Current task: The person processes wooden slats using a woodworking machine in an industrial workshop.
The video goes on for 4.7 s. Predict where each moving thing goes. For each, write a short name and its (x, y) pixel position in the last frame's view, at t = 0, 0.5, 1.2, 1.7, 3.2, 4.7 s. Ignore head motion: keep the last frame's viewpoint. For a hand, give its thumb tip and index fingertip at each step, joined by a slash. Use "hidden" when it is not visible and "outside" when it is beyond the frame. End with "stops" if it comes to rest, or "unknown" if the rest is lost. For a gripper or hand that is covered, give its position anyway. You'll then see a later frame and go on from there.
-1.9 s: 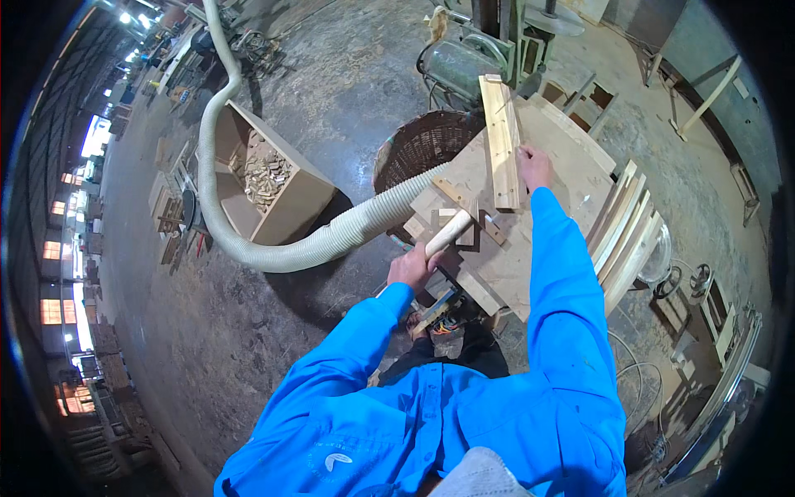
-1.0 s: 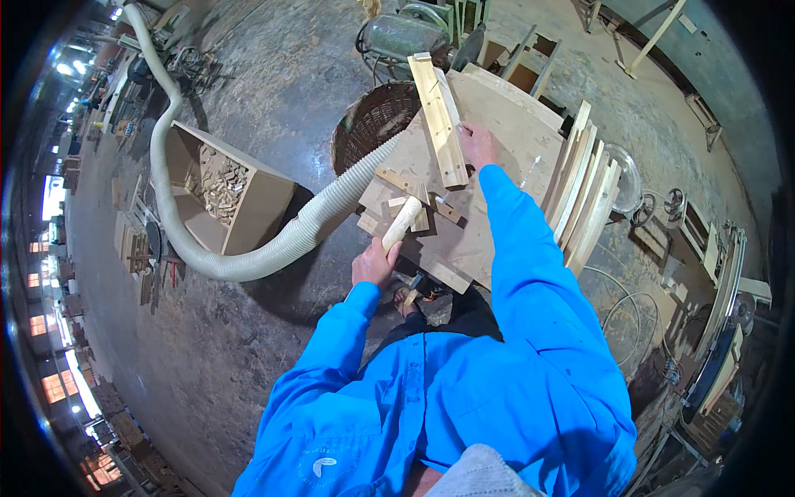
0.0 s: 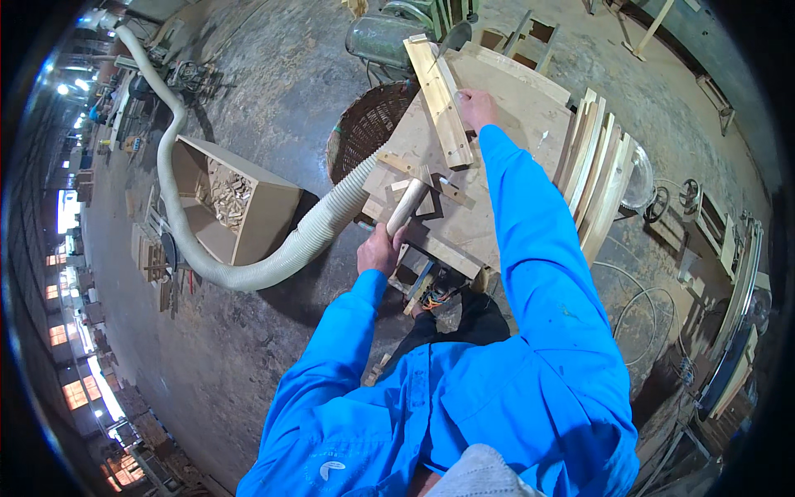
pale rounded wooden stick: (396, 224) (392, 231) (387, 249) (390, 243) stops
left hand: (403, 231)/(385, 235) (401, 237)/(382, 242) (395, 254)/(377, 258) (398, 248)/(379, 255) (395, 252)/(377, 259) (397, 248)/(380, 251)
right hand: (458, 93)/(457, 92) (453, 118)/(466, 109) (449, 114)/(451, 113) (448, 104)/(449, 101) (445, 98)/(446, 99) (447, 97)/(454, 100)

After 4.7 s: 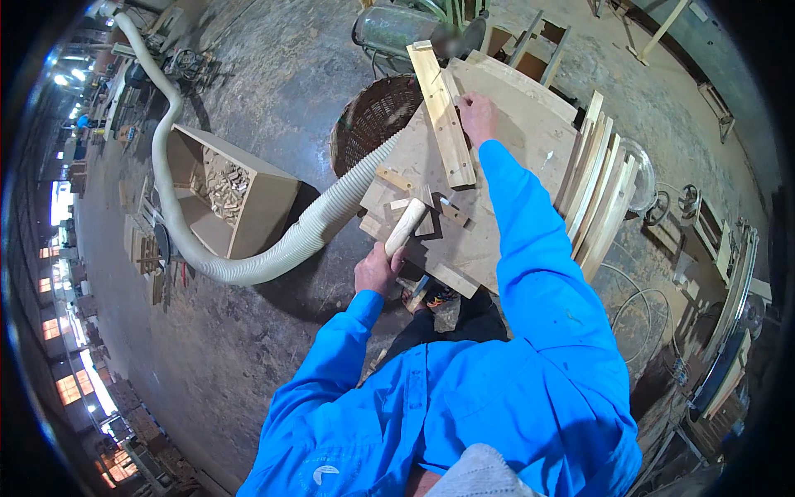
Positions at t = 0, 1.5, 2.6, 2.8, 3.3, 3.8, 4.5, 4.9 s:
pale rounded wooden stick: (394, 244) (398, 231) (383, 259) (389, 253) (392, 250) (390, 254) (390, 236) (380, 223)
short thin wooden slat: (452, 91) (451, 72) hidden hidden hidden hidden hidden hidden
left hand: (401, 250)/(384, 252) (406, 239)/(389, 244) (354, 289)/(359, 282) (343, 312)/(348, 317) (331, 317)/(346, 332) (334, 309)/(334, 312) (388, 275)/(368, 263) (357, 268)/(356, 268)
right hand: (455, 98)/(461, 101) (448, 72)/(456, 75) (371, 299)/(363, 279) (372, 284)/(367, 260) (368, 289)/(373, 262) (379, 299)/(374, 274) (463, 334)/(461, 321) (534, 296)/(538, 281)

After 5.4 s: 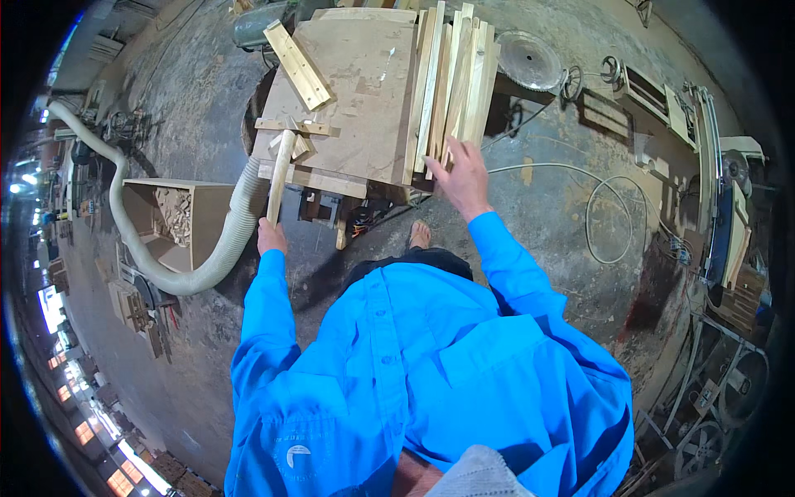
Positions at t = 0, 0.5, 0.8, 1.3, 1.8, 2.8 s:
long brownish wooden slat: (414, 93) (414, 93) (417, 83) (361, 97) (379, 93) (358, 92)
left hand: (279, 223)/(267, 223) (279, 223)/(267, 223) (282, 222)/(271, 222) (288, 219)/(279, 220) (291, 219)/(282, 222) (296, 182)/(287, 193)
right hand: (432, 160)/(452, 136) (389, 177)/(393, 144) (388, 180)/(378, 163) (385, 177)/(365, 159) (366, 116)/(377, 100) (339, 93)/(348, 83)

